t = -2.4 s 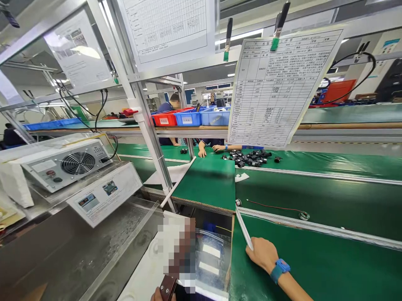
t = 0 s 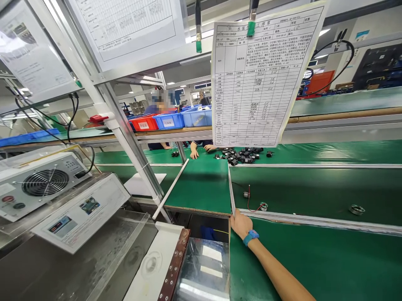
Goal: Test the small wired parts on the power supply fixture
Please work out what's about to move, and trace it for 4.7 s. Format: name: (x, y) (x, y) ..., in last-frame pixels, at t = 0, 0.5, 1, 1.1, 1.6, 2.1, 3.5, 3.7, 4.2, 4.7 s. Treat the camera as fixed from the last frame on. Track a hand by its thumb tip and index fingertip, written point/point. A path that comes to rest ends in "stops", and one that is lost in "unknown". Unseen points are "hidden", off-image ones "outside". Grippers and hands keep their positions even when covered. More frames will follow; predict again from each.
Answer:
long aluminium strip: (232, 194) (231, 203) stops
round wired circuit part: (263, 207) (275, 196) (288, 186) (289, 181) (265, 247) (268, 254) stops
round wired circuit part: (247, 195) (247, 195) (247, 195) (247, 195) (247, 195) (256, 207) outside outside outside outside
right hand: (234, 214)/(237, 215) (243, 196)/(243, 193) (283, 186)/(289, 183) (283, 181)/(290, 175) (270, 258)/(267, 250) (260, 201)/(262, 202) outside outside outside outside

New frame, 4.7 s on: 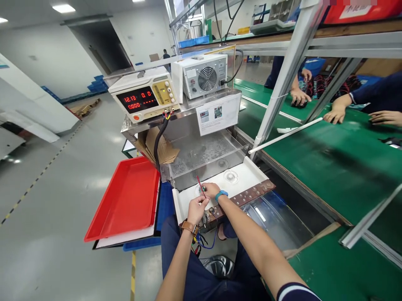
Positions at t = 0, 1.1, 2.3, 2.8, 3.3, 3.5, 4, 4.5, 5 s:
round wired circuit part: (203, 190) (201, 191) (382, 166) outside outside outside hidden hidden hidden
round wired circuit part: hidden hidden hidden outside outside outside hidden (194, 190) (198, 190)
left hand: (210, 198)/(210, 201) (210, 202)/(210, 207) (226, 184)/(222, 182) unknown
right hand: (202, 193)/(201, 189) (201, 194)/(200, 190) (332, 162)/(334, 165) (378, 208)/(376, 202) outside outside (269, 222)/(262, 203) (195, 191)/(200, 187) (196, 192)/(202, 187)

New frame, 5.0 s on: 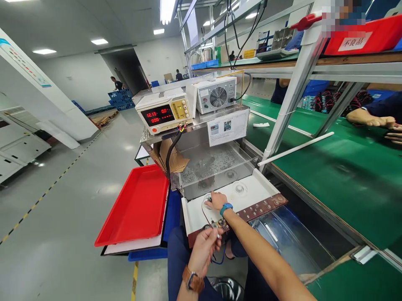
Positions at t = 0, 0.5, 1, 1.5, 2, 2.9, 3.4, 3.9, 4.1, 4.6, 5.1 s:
round wired circuit part: (209, 199) (212, 199) (211, 198) (211, 199) (210, 199) (370, 185) (385, 168) hidden hidden hidden hidden
round wired circuit part: hidden hidden hidden hidden hidden outside outside outside outside (209, 199) (209, 200)
left hand: (218, 228)/(223, 232) (219, 211)/(218, 217) (220, 212)/(218, 219) (220, 213)/(217, 219) (219, 213)/(216, 219) (239, 203)/(237, 201) unknown
right hand: (205, 202)/(211, 197) (209, 203)/(211, 198) (209, 204)/(211, 197) (209, 203)/(211, 198) (209, 204)/(210, 198) (361, 180)/(367, 185) outside outside (369, 226)/(359, 205) (210, 200)/(210, 196) (207, 203)/(211, 199)

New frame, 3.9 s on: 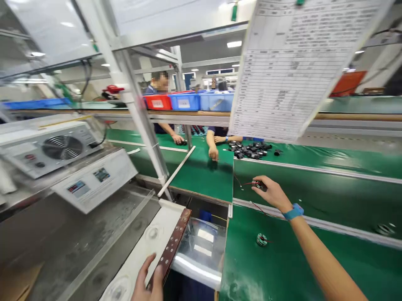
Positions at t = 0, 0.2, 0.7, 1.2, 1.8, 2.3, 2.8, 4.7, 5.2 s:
round wired circuit part: (259, 185) (200, 210) outside outside outside outside outside (210, 160) hidden
round wired circuit part: (385, 229) hidden hidden hidden hidden hidden hidden (243, 184) outside
right hand: (254, 188)/(253, 181) (203, 215)/(196, 204) outside/(109, 298) outside/(115, 300) outside/(119, 298) outside/(118, 299) outside (241, 189)/(239, 181) outside/(115, 290)

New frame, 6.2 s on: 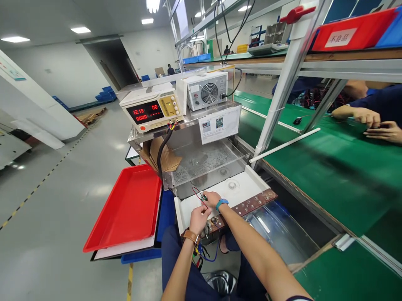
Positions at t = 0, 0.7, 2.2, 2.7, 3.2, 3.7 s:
round wired circuit part: (205, 197) (205, 198) (343, 162) (349, 156) hidden hidden
round wired circuit part: hidden hidden outside outside outside (216, 192)
right hand: (203, 202)/(204, 196) (203, 202)/(204, 196) (337, 162)/(343, 164) outside outside (212, 196)/(216, 191)

